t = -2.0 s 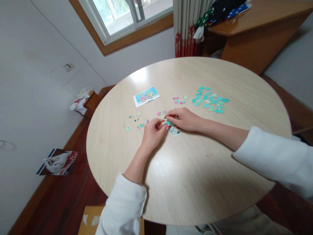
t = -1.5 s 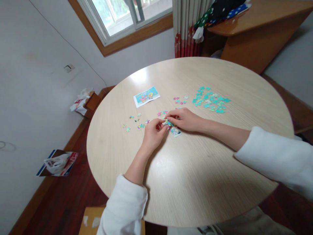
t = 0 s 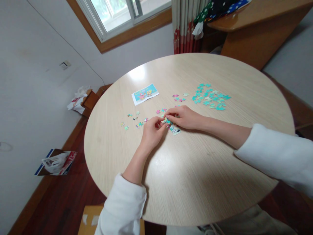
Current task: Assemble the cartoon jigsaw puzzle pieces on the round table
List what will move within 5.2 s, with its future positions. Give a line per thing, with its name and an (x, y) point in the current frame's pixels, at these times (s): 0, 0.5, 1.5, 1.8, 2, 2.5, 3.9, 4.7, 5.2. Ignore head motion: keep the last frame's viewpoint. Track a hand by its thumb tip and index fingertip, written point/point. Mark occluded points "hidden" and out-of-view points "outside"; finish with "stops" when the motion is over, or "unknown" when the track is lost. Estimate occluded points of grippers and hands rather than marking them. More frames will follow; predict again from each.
small teal and yellow puzzle piece cluster: (166, 121) (166, 122) (166, 120) (166, 120) (166, 120) (166, 120) (168, 121) (171, 123) (172, 125)
right hand: (167, 118)/(164, 122) (166, 118)/(163, 122) (167, 118)/(161, 121) (168, 119)/(162, 120) (168, 119)/(162, 120) (168, 117)/(164, 119) (167, 119)/(169, 121) (172, 123)/(176, 124) (173, 125)/(177, 126)

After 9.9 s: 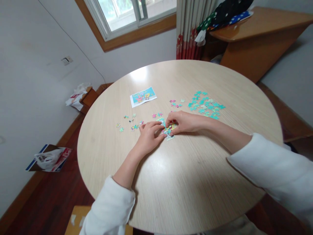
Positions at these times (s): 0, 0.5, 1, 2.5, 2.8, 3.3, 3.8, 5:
right hand: (170, 134)/(167, 130) (170, 134)/(167, 130) (171, 134)/(167, 129) (170, 134)/(167, 130) (169, 130)/(168, 131) (167, 129)/(166, 130) (168, 127)/(168, 130) (172, 125)/(175, 128)

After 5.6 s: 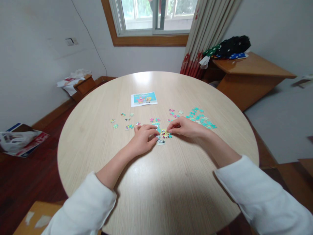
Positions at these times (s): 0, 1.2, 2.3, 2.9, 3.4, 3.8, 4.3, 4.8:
left hand: (157, 138)/(160, 137) (159, 139)/(160, 136) (160, 141)/(164, 137) stops
right hand: (167, 133)/(169, 136) (166, 133)/(168, 136) (169, 139)/(170, 134) (167, 135)/(172, 135) (167, 136)/(171, 136) (166, 135)/(171, 136) (163, 137)/(172, 134) (164, 138)/(173, 135)

